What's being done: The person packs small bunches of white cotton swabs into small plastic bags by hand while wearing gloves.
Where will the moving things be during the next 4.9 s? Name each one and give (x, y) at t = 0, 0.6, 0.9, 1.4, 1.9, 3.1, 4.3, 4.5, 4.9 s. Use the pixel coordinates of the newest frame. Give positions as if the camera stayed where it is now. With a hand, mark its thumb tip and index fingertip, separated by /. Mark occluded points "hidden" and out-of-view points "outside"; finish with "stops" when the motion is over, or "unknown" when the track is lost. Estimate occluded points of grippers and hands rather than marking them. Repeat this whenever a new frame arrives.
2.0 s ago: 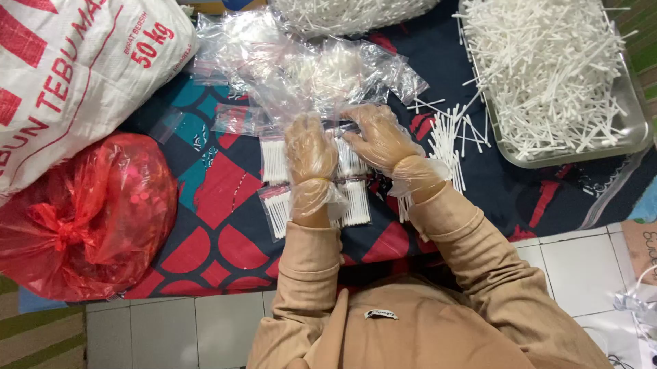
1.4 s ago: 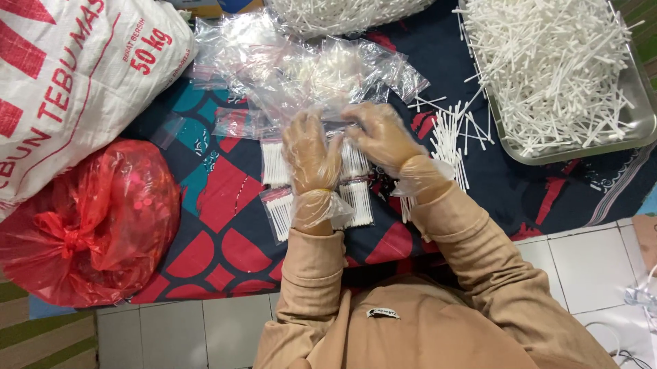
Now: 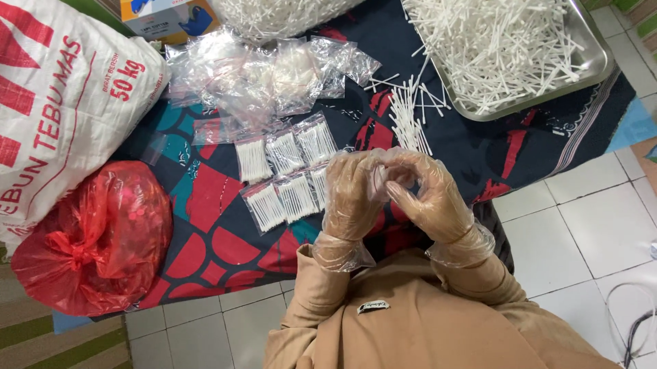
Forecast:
small clear zip bag: (378, 182) (385, 198) (371, 201) (367, 200) (367, 200) (355, 201) (356, 199) (351, 197) (356, 199)
left hand: (395, 178)/(381, 159) (403, 202)/(389, 187) (390, 196)/(376, 182) (384, 193)/(372, 183) (387, 193)/(374, 182) (379, 195)/(359, 183) (382, 192)/(363, 179) (375, 190)/(357, 179) (379, 192)/(363, 181)
right hand: (383, 183)/(383, 158) (394, 193)/(387, 165) (395, 177)/(390, 159) (383, 164)/(390, 164) (405, 159)/(406, 139) (387, 171)/(388, 164) (384, 170)/(387, 168) (378, 174)/(387, 162) (388, 167)/(391, 168)

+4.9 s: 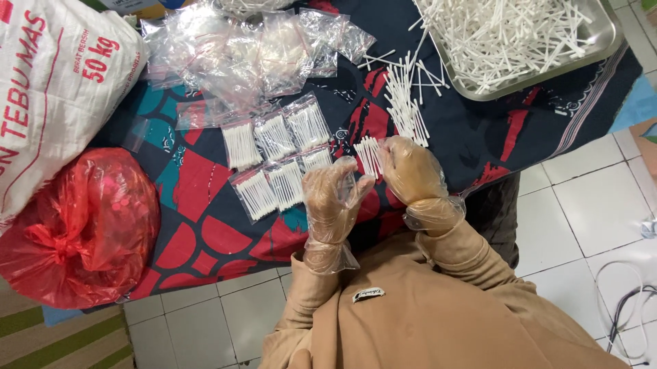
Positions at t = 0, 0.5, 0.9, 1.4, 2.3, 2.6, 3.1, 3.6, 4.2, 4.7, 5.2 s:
small clear zip bag: (348, 184) (356, 184) (360, 186) (363, 190) (342, 188) (340, 187) (350, 188) (358, 194) (337, 189) (347, 189) (353, 189)
left hand: (372, 177)/(355, 166) (380, 178)/(363, 166) (385, 180)/(368, 167) (372, 168)/(364, 155) (365, 177)/(351, 168) (360, 177)/(348, 168) (377, 182)/(358, 170) (383, 187)/(367, 177) (362, 178)/(344, 173) (370, 179)/(354, 172) (379, 178)/(363, 171)
right hand: (382, 150)/(385, 151) (383, 152)/(386, 155) (404, 148)/(405, 139) (372, 178)/(377, 181) (376, 154)/(376, 151) (376, 155)/(382, 154) (398, 147)/(392, 131) (362, 189)/(361, 192) (374, 155)/(383, 155) (381, 151)/(384, 151) (399, 151)/(397, 138)

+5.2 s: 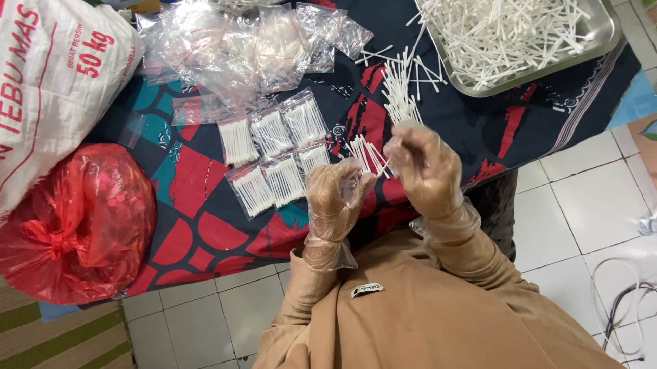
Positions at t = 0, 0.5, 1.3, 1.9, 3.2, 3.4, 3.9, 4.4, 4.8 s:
small clear zip bag: (350, 186) (353, 187) (341, 185) (349, 190) (344, 186) (351, 189) (340, 186) stops
white cotton swab: hidden hidden hidden hidden (385, 164) (364, 183) hidden hidden hidden
left hand: (376, 175)/(360, 168) (374, 183)/(360, 169) (364, 174)/(350, 167) (357, 172)/(345, 166) (366, 174)/(355, 167) (372, 177)/(362, 168) (362, 175)/(352, 169) stops
right hand: (396, 148)/(394, 134) (364, 169)/(368, 165) (385, 146)/(383, 127) (356, 183)/(353, 182) (393, 149)/(397, 144) (366, 178)/(369, 178) (372, 148)/(372, 137) (369, 151)/(377, 154) (375, 151)/(380, 151)

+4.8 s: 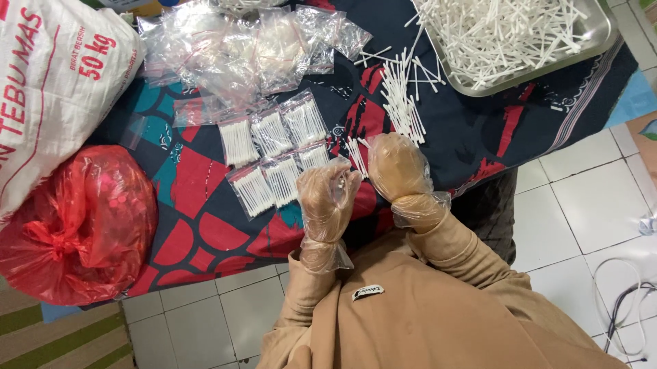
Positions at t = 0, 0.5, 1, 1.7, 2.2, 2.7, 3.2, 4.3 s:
right hand: (374, 150)/(379, 151) (386, 151)/(389, 144) (365, 158)/(367, 163) (372, 147)/(374, 132) (352, 183)/(352, 182) (370, 162)/(377, 160) (382, 159)/(373, 130) (356, 165)/(350, 164)

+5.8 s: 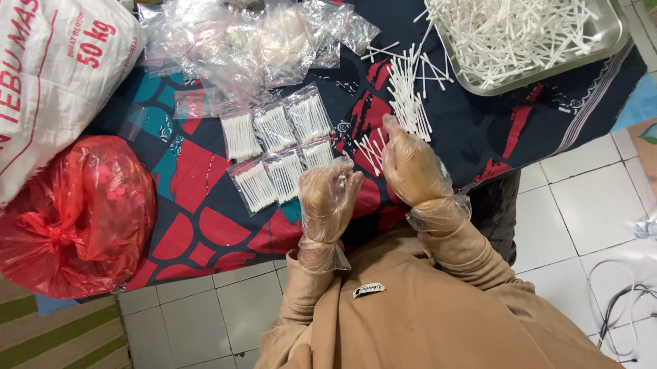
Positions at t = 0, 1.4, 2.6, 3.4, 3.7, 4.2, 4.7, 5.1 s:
white cotton swab: hidden hidden hidden hidden hidden (388, 131) (366, 183) (368, 181)
left hand: (360, 174)/(352, 167) (355, 173)/(349, 167) (368, 175)/(360, 167) (354, 173)/(344, 167) (355, 173)/(348, 168) (358, 174)/(352, 168) (369, 182)/(367, 171) (369, 183)/(367, 170)
right hand: (387, 148)/(382, 115) (369, 153)/(377, 153) (395, 155)/(403, 150) (378, 148)/(376, 141) (381, 155)/(387, 157) (390, 141)/(390, 117) (360, 177)/(365, 175) (366, 177)/(369, 176)

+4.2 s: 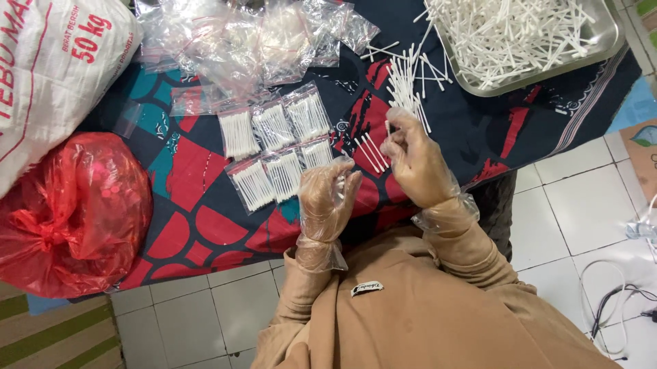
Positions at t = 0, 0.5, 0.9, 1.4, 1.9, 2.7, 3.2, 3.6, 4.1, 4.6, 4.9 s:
small clear zip bag: (341, 184) (351, 187) (353, 187) (360, 188) (360, 191) (358, 170) (364, 172) (368, 173) (380, 174) (383, 179) (378, 182)
white cotton swab: (389, 129) (368, 181) (370, 179) (366, 186) hidden hidden hidden hidden hidden hidden hidden
left hand: (359, 172)/(353, 166) (370, 181)/(368, 169) (369, 181)/(368, 169) (373, 184)/(374, 168) (362, 191)/(367, 164) (372, 184)/(356, 167) (371, 185)/(366, 187) (363, 172)/(361, 161) (396, 186)/(389, 175) (395, 188)/(386, 192) (382, 195)/(379, 202)
right hand: (391, 140)/(391, 116) (362, 176)/(366, 173) (368, 175)/(371, 174) (369, 182)/(371, 185) (364, 185)/(357, 182) (370, 176)/(366, 176) (368, 178)/(371, 182) (380, 174)/(377, 174) (385, 172)/(386, 171) (383, 172)/(387, 160) (383, 177)/(390, 157)

